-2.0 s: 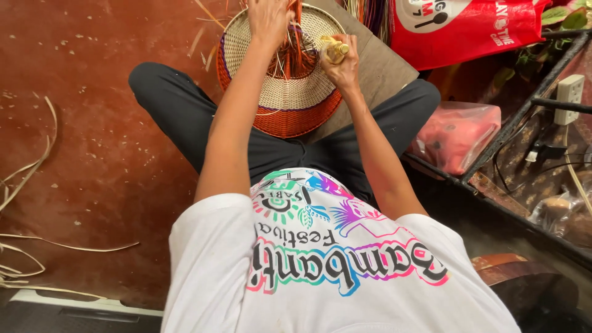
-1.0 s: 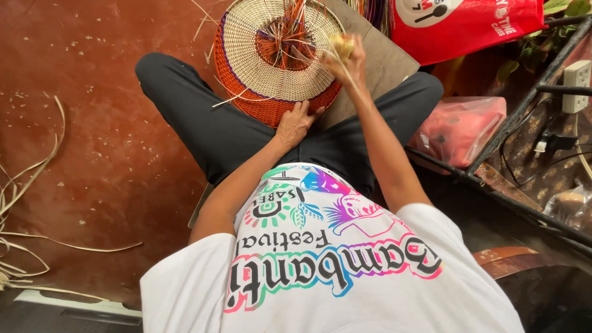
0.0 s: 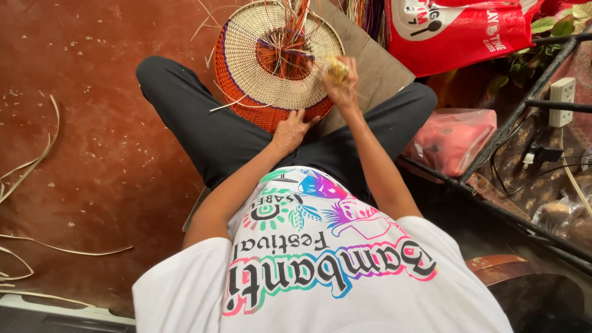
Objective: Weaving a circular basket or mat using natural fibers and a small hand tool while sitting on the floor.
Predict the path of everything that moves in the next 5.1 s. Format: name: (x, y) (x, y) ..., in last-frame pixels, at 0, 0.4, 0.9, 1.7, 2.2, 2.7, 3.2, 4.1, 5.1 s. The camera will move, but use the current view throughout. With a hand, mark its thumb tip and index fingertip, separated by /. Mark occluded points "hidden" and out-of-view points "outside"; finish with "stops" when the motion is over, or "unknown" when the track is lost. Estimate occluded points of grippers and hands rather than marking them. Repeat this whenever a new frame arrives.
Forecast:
round orange and cream woven basket: (279, 61) (279, 65) (279, 63) (275, 61) (290, 38) (287, 41) (287, 45) (287, 45) (281, 48)
small glass bottle with gold cap and ribbon: (335, 69) (318, 33) (325, 37) (332, 60) (343, 47) (351, 41) (320, 81) (347, 55) (338, 42)
left hand: (305, 127)/(318, 116) (305, 130)/(318, 121) (306, 131)/(317, 120) (303, 126)/(315, 113) (294, 126)/(301, 110) (295, 127)/(296, 118) (294, 131)/(294, 128) (293, 133)/(294, 129) (289, 127)/(291, 117)
right hand: (320, 69)/(330, 57) (312, 36)/(316, 27) (315, 41)/(319, 29) (318, 60)/(324, 52) (326, 49)/(338, 36) (338, 47)/(352, 30) (311, 78)/(318, 66) (332, 58)/(343, 45) (327, 45)/(338, 35)

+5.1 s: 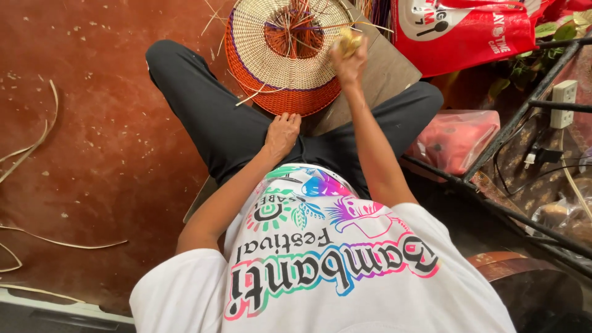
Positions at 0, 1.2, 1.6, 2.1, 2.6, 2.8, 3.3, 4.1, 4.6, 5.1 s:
round orange and cream woven basket: (290, 46) (274, 53) (274, 55) (275, 55) (274, 51) (272, 57) stops
small glass bottle with gold cap and ribbon: (347, 43) (330, 77) (324, 39) (324, 28) (331, 67) (324, 29) (330, 73) (328, 50) (333, 73) (330, 64)
left hand: (293, 127)/(295, 117) (314, 117)/(327, 101) (314, 117)/(328, 103) (313, 120)/(327, 105) (317, 115)/(322, 107) (312, 120)/(326, 104) stops
right hand: (335, 45)/(348, 36) (317, 79)/(326, 63) (313, 41)/(321, 28) (314, 34)/(320, 18) (317, 72)/(328, 55) (314, 36)/(323, 17) (317, 76)/(326, 62) (317, 49)/(324, 40) (323, 71)/(331, 57) (318, 62)/(328, 50)

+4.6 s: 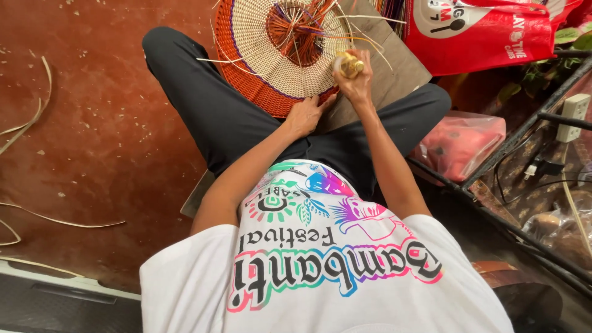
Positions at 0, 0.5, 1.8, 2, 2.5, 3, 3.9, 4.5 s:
round orange and cream woven basket: (284, 46) (285, 45) (311, 29) (317, 28) (304, 36) (305, 19) (293, 43) (303, 51)
small glass bottle with gold cap and ribbon: (347, 66) (344, 56) (403, 69) (377, 66) (355, 54) (354, 38) (345, 59) (362, 79)
left hand: (320, 111)/(336, 94) (319, 111)/(336, 94) (342, 108)/(356, 86) (334, 108)/(340, 92) (317, 108)/(317, 103) (326, 91)/(334, 78) (315, 113)/(330, 103) (245, 48)/(243, 44)
right hand: (336, 62)/(346, 49) (332, 53)/(343, 41) (378, 69)/(401, 55) (354, 71)/(376, 52) (337, 61)/(358, 42) (336, 46)/(357, 25) (330, 65)/(344, 49) (346, 85)/(366, 66)

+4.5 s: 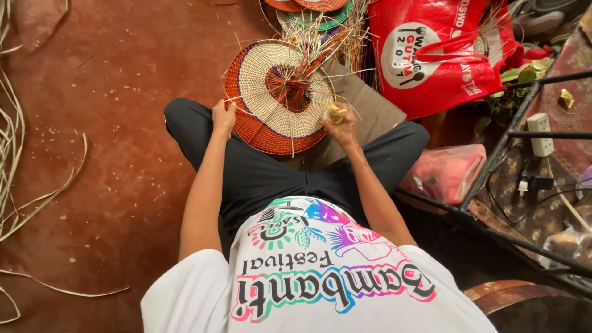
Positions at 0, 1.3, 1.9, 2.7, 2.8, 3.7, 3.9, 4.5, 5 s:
round orange and cream woven basket: (280, 96) (374, 131) (366, 128) (377, 121) (397, 94) (375, 144) (359, 137) (353, 145) (379, 142)
small glass bottle with gold cap and ribbon: (334, 114) (362, 167) (329, 153) (360, 165) (374, 174) (341, 200) (344, 191) (357, 130) (423, 167)
left hand: (236, 103)/(234, 101) (332, 142)/(328, 133) unknown
right hand: (322, 120)/(335, 103) (346, 163)/(362, 161) (316, 159)/(323, 151) (347, 168)/(358, 158) (360, 171)/(373, 164) (326, 200)/(343, 190) (329, 192)/(345, 180) (341, 135)/(359, 119) (412, 162)/(428, 157)

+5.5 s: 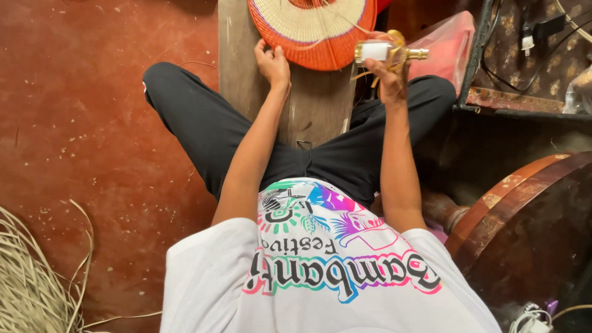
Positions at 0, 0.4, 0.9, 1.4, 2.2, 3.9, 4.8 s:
round orange and cream woven basket: (313, 14) (348, 33) (372, 35) (392, 79) (342, 89) stops
small glass bottle with gold cap and ribbon: (385, 53) (343, 88) (340, 114) (346, 148) (334, 129) (350, 79) (319, 59)
left hand: (278, 49)/(265, 38) (292, 52)/(289, 32) (305, 19)/(307, 11) (322, 69)/(325, 56) (286, 72)/(288, 57) (297, 139)/(293, 103) (303, 153)/(311, 140)
right hand: (367, 62)/(380, 36) (330, 103)/(340, 75) (320, 127)/(332, 105) (328, 158)/(340, 137) (320, 139)/(333, 119) (353, 78)/(350, 68) (308, 63)/(319, 54)

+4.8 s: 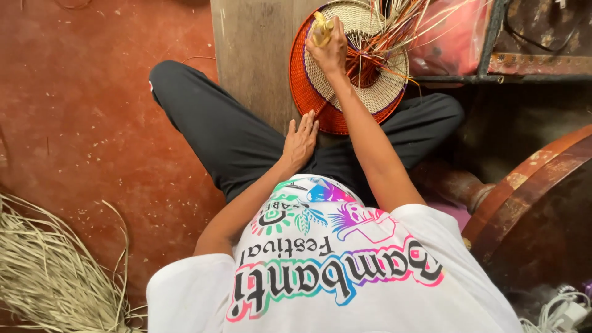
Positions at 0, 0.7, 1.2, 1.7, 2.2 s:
round orange and cream woven basket: (350, 65) (352, 50) (352, 54) (352, 46) (349, 49)
small glass bottle with gold cap and ribbon: (322, 32) (314, 76) (310, 43) stops
left hand: (310, 133)/(318, 119) (315, 124)/(321, 109) (316, 142)/(320, 111) (318, 142)/(317, 109) (316, 137)/(313, 108)
right hand: (310, 38)/(321, 27) (307, 76)/(313, 66) (296, 49)/(306, 35) (296, 56)/(304, 40) (292, 50)/(302, 38)

